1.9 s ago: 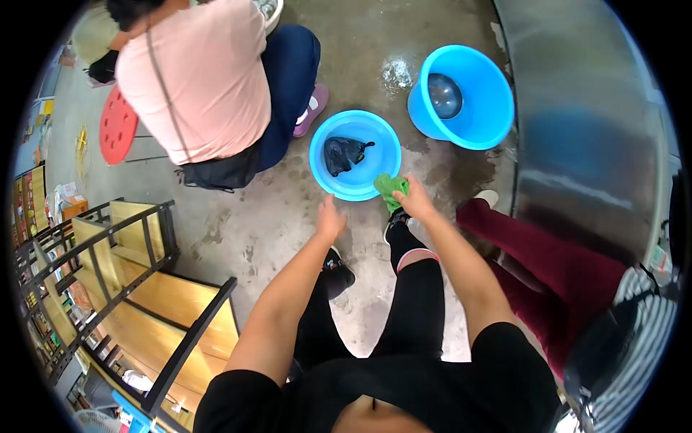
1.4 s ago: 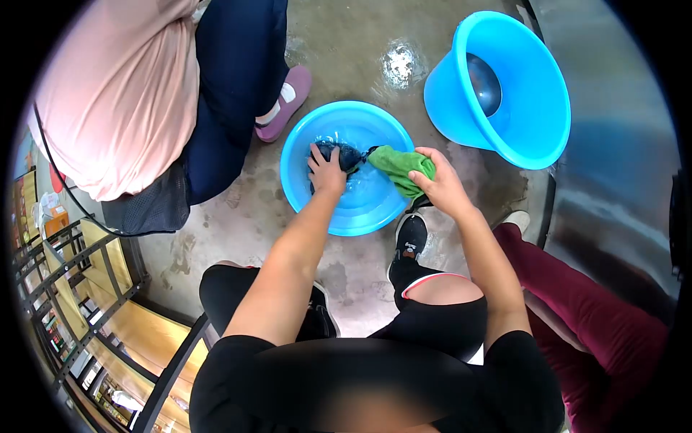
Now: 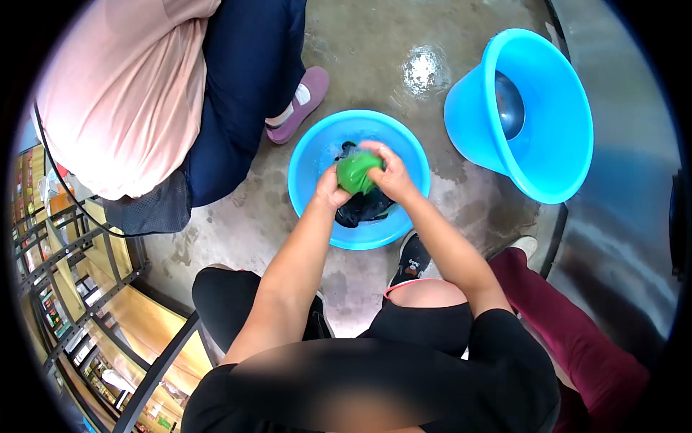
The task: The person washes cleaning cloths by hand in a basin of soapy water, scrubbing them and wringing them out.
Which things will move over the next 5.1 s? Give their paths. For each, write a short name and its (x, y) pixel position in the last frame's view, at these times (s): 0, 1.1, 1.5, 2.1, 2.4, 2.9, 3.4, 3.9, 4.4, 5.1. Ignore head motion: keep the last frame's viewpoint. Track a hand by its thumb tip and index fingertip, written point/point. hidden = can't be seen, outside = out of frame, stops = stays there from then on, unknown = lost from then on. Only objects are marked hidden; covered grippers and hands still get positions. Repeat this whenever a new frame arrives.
green cloth: (358, 172) (350, 172) (339, 187) (347, 172) (336, 190) (347, 168) (331, 195) (345, 171) (335, 190) (365, 153)
dark gray cloth: (361, 206) (361, 206) (361, 206) (361, 206) (361, 206) (361, 206) (361, 206) (361, 206) (361, 206) (378, 194)
left hand: (341, 154)/(359, 155) (328, 168)/(342, 172) (340, 162)/(355, 165) (329, 167)/(338, 167) (340, 159)/(355, 161) (333, 167)/(335, 163) (343, 161)/(351, 167) (329, 173)/(330, 168) (334, 168)/(350, 167) (375, 203)/(376, 197)
right hand: (369, 173)/(361, 148) (355, 164)/(362, 150) (331, 206)/(333, 189) (354, 163)/(359, 154) (331, 213)/(324, 196) (362, 159)/(371, 151) (325, 214)/(327, 195) (358, 167)/(364, 160) (327, 211)/(324, 198) (375, 147)/(373, 136)

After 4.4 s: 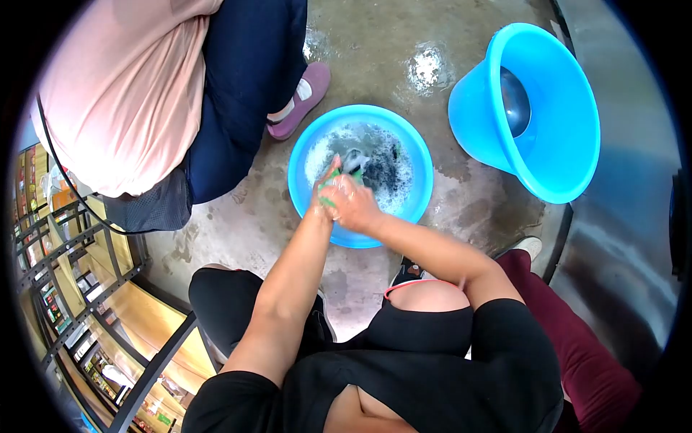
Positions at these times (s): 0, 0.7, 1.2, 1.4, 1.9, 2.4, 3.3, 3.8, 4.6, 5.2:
green cloth: (337, 186) (368, 148) (352, 158) (350, 163) (353, 186) (343, 168) (339, 168) (342, 183) (326, 192) (329, 174)
dark gray cloth: (381, 173) (381, 191) (364, 206) (364, 202) (364, 202) (364, 202) hidden hidden hidden hidden
left hand: (336, 164)/(353, 163) (378, 201)/(379, 194) (350, 187)/(350, 187) (339, 152)/(356, 160) (342, 164)/(353, 161) (324, 158)/(345, 158) (322, 156)/(345, 159) (337, 170)/(344, 164) (331, 169)/(342, 166) (320, 160)/(339, 163)
right hand: (329, 207)/(326, 194) (379, 143)/(376, 131) (360, 165)/(363, 155) (346, 176)/(350, 162) (348, 172)/(351, 159) (341, 167)/(342, 156) (345, 175)/(342, 164) (347, 170)/(350, 159) (331, 196)/(325, 184) (325, 188)/(328, 178)

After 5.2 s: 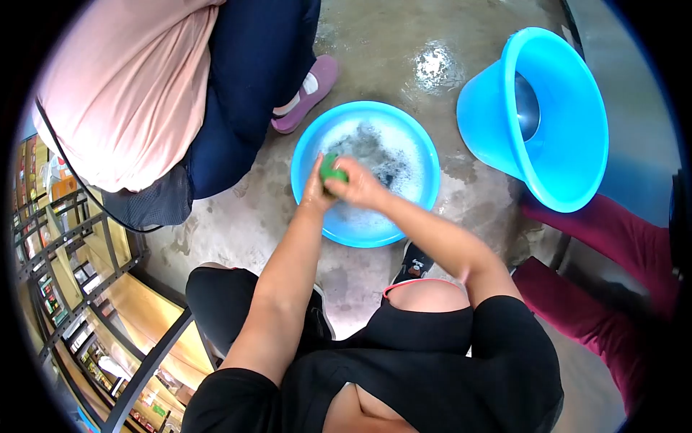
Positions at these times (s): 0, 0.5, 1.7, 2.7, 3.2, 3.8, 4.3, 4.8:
green cloth: (332, 171) (354, 164) (348, 176) (347, 179) (350, 179) (360, 182) (346, 165) (353, 182)
left hand: (324, 157)/(342, 160) (331, 160)/(342, 156) (328, 162)/(339, 166) (335, 165)/(340, 171) (351, 167)/(354, 164) (355, 165)/(360, 164) (332, 177)/(318, 172) (348, 169)/(356, 167)
right hand: (328, 186)/(332, 176) (360, 150)/(365, 147) (359, 155)/(365, 160) (350, 168)/(357, 166) (344, 176)/(348, 159) (365, 163)/(365, 149) (365, 171)/(366, 158) (352, 163)/(358, 162)

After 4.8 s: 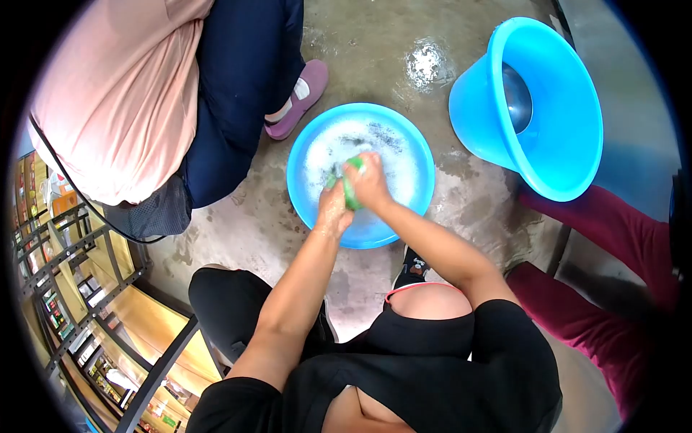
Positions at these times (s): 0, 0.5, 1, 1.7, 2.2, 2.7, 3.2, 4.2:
green cloth: (348, 184) (362, 191) (352, 174) (352, 191) (358, 181) (424, 166) (360, 165) (352, 175)
left hand: (342, 171)/(350, 169) (358, 172)/(365, 165) (349, 167)/(356, 163) (347, 166)/(362, 169) (350, 170)/(359, 175) (371, 160)/(354, 149) (361, 234)/(371, 219) (350, 163)/(360, 167)
right hand: (346, 166)/(352, 164) (365, 164)/(368, 153) (350, 181)/(357, 166) (344, 199)/(346, 173) (358, 179)/(361, 170) (430, 154)/(434, 149) (369, 158)/(363, 140) (337, 205)/(335, 184)

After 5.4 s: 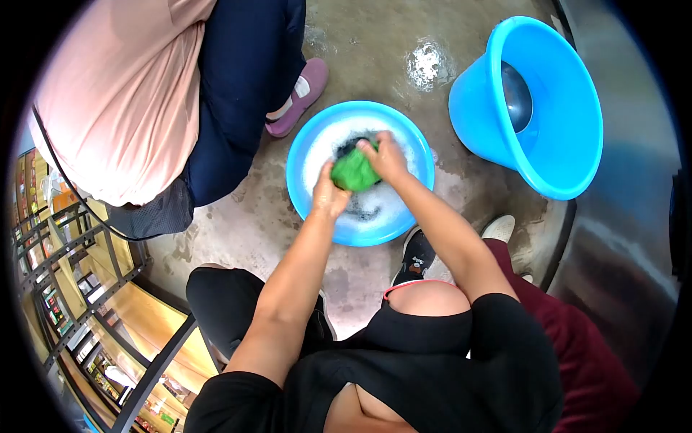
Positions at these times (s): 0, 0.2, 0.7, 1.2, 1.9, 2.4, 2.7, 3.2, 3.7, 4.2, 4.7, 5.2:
left hand: (329, 166)/(338, 164) (331, 174)/(327, 174) (347, 166)/(353, 162) (334, 158)/(342, 150) (339, 157)/(353, 152) (336, 161)/(340, 164) (346, 168)/(360, 163) (351, 164)/(358, 159) (342, 156)/(354, 156) (337, 156)/(350, 155) (330, 146)/(347, 145) (341, 155)/(351, 160)
right hand: (364, 142)/(378, 139) (358, 175)/(365, 158) (353, 161)/(364, 153) (338, 184)/(343, 164) (353, 159)/(353, 149) (353, 147)/(355, 154) (360, 146)/(359, 152) (355, 162)/(357, 151) (341, 175)/(354, 159) (360, 147)/(365, 142) (342, 192)/(340, 173) (337, 180)/(337, 166)

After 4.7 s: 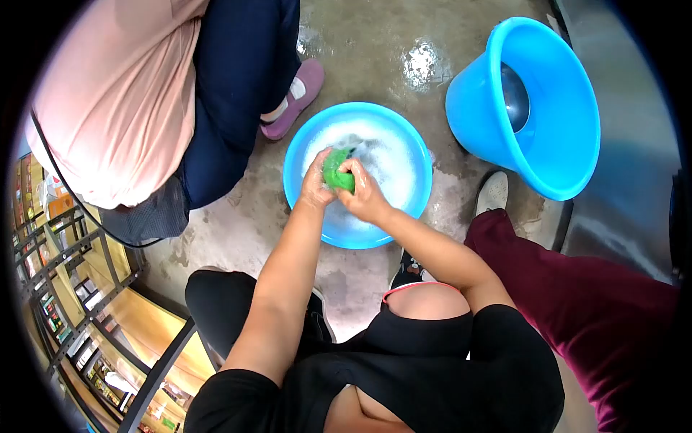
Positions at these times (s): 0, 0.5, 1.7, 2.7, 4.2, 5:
green cloth: (339, 170) (343, 176) (353, 185) (340, 171) (344, 183) (337, 190)
left hand: (327, 148)/(345, 146) (338, 156)/(348, 161) (344, 164)/(353, 163) (328, 172)/(319, 167) (340, 165)/(354, 169) (338, 157)/(362, 155)
right hand: (340, 193)/(338, 174) (335, 181)/(335, 168) (348, 167)/(354, 160) (359, 174)/(361, 157) (331, 181)/(340, 171) (330, 200)/(333, 188)

